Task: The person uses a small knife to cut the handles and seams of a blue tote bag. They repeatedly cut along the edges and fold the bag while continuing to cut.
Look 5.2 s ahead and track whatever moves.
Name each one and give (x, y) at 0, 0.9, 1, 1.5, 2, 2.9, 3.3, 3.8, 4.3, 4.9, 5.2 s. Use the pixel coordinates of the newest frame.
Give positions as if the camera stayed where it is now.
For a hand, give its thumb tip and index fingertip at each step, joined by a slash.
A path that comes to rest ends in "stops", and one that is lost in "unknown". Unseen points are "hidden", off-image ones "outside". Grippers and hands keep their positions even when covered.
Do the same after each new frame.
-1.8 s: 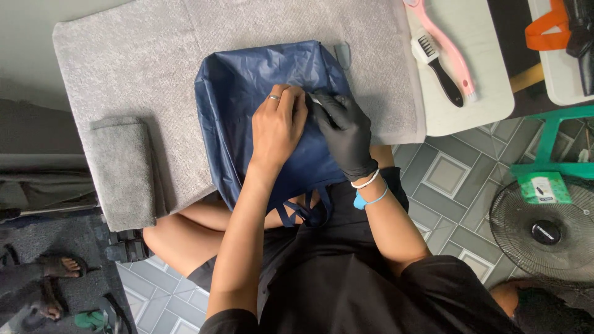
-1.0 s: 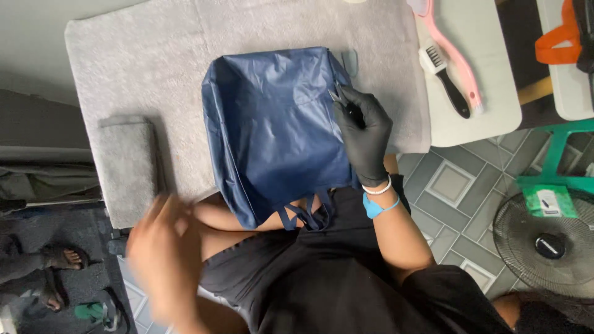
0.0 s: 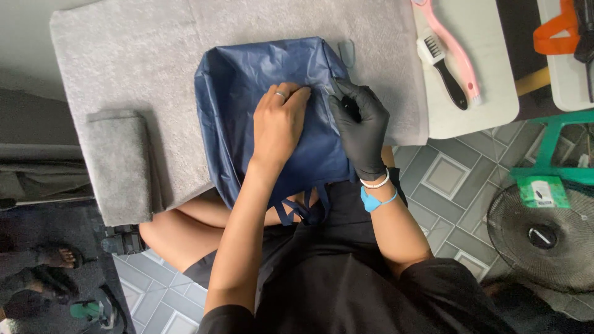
black-handled thread snips: (345, 102) (338, 104) (335, 104) (326, 107) (324, 105) (328, 104) (335, 101) (322, 108) (319, 108) (337, 103) (337, 102)
left hand: (304, 93)/(307, 94) (301, 97)/(305, 92) (301, 95)/(305, 94) (299, 93)/(302, 96) (299, 95)/(300, 95) (301, 99)/(301, 92) (301, 92)/(304, 93) (295, 90)/(297, 94) (297, 89)/(298, 95) (203, 186)/(204, 190) (133, 244)/(110, 249)
right hand: (334, 95)/(337, 81) (327, 97)/(332, 83) (326, 99)/(329, 86) (321, 102)/(318, 84) (321, 103)/(319, 85) (323, 99)/(322, 81) (330, 97)/(335, 81) (316, 104)/(314, 88) (315, 105)/(311, 91) (329, 97)/(330, 84) (327, 97)/(331, 81)

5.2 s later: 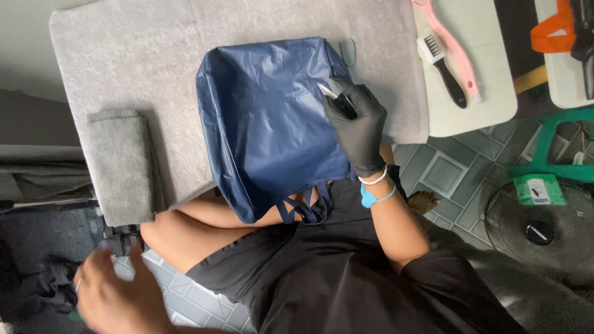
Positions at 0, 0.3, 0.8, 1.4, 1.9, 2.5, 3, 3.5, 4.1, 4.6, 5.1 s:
black-handled thread snips: (338, 100) (344, 98) (338, 100) (326, 107) (329, 104) (346, 91) (350, 93) (350, 97) (349, 94) stops
left hand: (133, 244)/(110, 249) (283, 124)/(291, 110) (307, 88)/(307, 92) (302, 88)/(302, 92) (302, 88)/(301, 92) (208, 143)/(209, 152) (315, 110)/(313, 112) (167, 228)/(161, 243) (275, 133)/(275, 126) (308, 90)/(309, 93) (303, 94)/(310, 90)
right hand: (328, 95)/(332, 79) (328, 93)/(335, 75) (329, 96)/(335, 83) (319, 100)/(319, 86) (319, 94)/(317, 81) (335, 86)/(341, 71) (331, 88)/(338, 71) (334, 97)/(339, 80) (332, 90)/(335, 74) stops

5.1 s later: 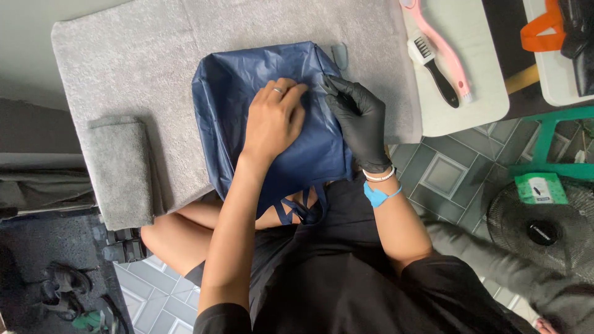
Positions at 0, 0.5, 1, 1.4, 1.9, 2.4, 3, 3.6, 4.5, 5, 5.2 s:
black-handled thread snips: (339, 96) (340, 97) (341, 96) (343, 93) (342, 92) (340, 92) (341, 92) (341, 92) (332, 99) (317, 107) (317, 107)
left hand: (298, 97)/(304, 92) (294, 98)/(300, 90) (311, 92)/(303, 87) (297, 81)/(303, 84) (298, 98)/(301, 92) (295, 92)/(296, 88) (292, 90)/(301, 83) (292, 99)/(290, 88) (296, 90)/(295, 92) stops
right hand: (324, 94)/(326, 78) (323, 96)/(327, 78) (328, 92)/(330, 77) (330, 90)/(334, 76) (328, 90)/(331, 75) (329, 89)/(332, 74) (328, 91)/(329, 75) (328, 90)/(329, 74) (317, 96)/(321, 79) (309, 103)/(308, 94) (309, 102)/(306, 95)

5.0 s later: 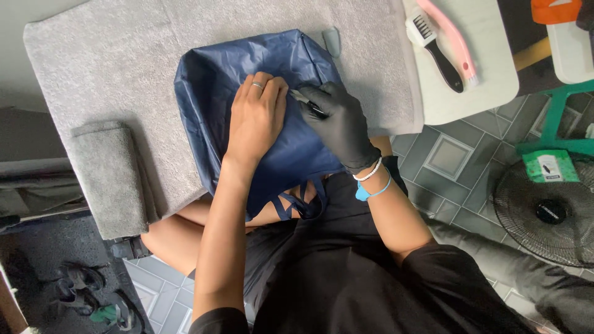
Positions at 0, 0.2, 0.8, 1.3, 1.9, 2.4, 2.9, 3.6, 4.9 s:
black-handled thread snips: (308, 103) (308, 103) (316, 98) (325, 94) (335, 88) (328, 89) (326, 101) stops
left hand: (285, 85)/(282, 90) (286, 86)/(283, 90) (249, 113)/(252, 115) (117, 243)/(92, 245) (292, 88)/(297, 87) (292, 87)/(295, 86) (288, 87)/(296, 85) (290, 82)/(293, 87) (293, 86)/(295, 87)
right hand: (300, 99)/(297, 89) (300, 98)/(295, 90) (307, 88)/(305, 75) (315, 89)/(316, 74) (323, 81)/(322, 67) (317, 83)/(319, 68) (316, 95)/(316, 77) stops

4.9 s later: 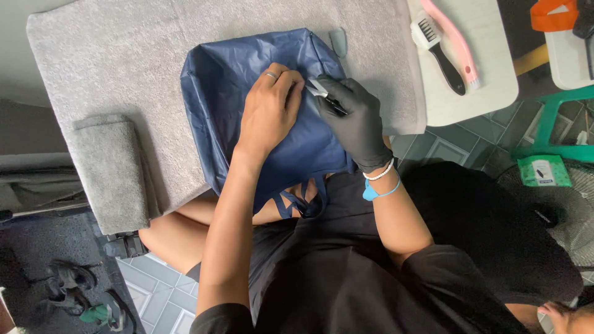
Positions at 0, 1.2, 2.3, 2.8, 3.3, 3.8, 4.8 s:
black-handled thread snips: (327, 96) (323, 97) (355, 79) (363, 71) (359, 76) (357, 75) (355, 83)
left hand: (298, 83)/(300, 85) (300, 80)/(300, 87) (264, 134)/(264, 124) (298, 89)/(301, 90) (319, 72)/(307, 66) (323, 76)/(323, 61) (309, 33)/(310, 34)
right hand: (319, 93)/(319, 74) (314, 90)/(310, 84) (348, 78)/(350, 60) (360, 70)/(361, 54) (349, 70)/(348, 56) (350, 73)/(350, 56) (341, 81)/(349, 60)

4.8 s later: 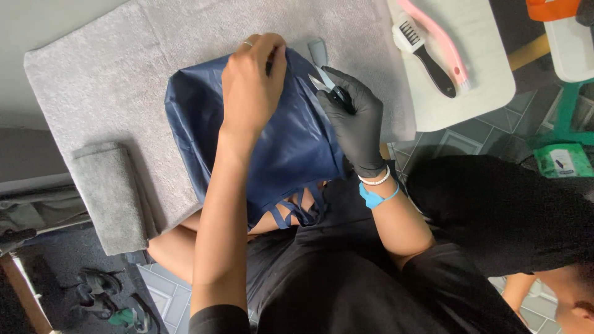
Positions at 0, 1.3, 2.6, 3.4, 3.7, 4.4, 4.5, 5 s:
blue tote bag: (256, 128) (252, 140) (260, 135) stops
black-handled thread snips: (333, 95) (325, 99) (384, 90) (408, 108) (335, 164) (281, 211) (282, 213) (284, 214)
translucent gray blade cap: (318, 52) (318, 52) (318, 52) (324, 98) (274, 164) (262, 204) (266, 206) (267, 211)
left hand: (280, 50)/(282, 51) (151, 139)/(156, 126) (262, 99)/(257, 87) (323, 103)/(314, 89) (272, 162)/(271, 149) (251, 198)/(259, 192) (262, 202)/(267, 195) (263, 207)/(267, 200)
right hand: (319, 94)/(326, 72) (309, 97)/(313, 77) (368, 84)/(371, 78) (397, 104)/(404, 85) (328, 161)/(322, 148) (269, 211)/(253, 189) (270, 213)/(251, 190) (277, 218)/(263, 200)

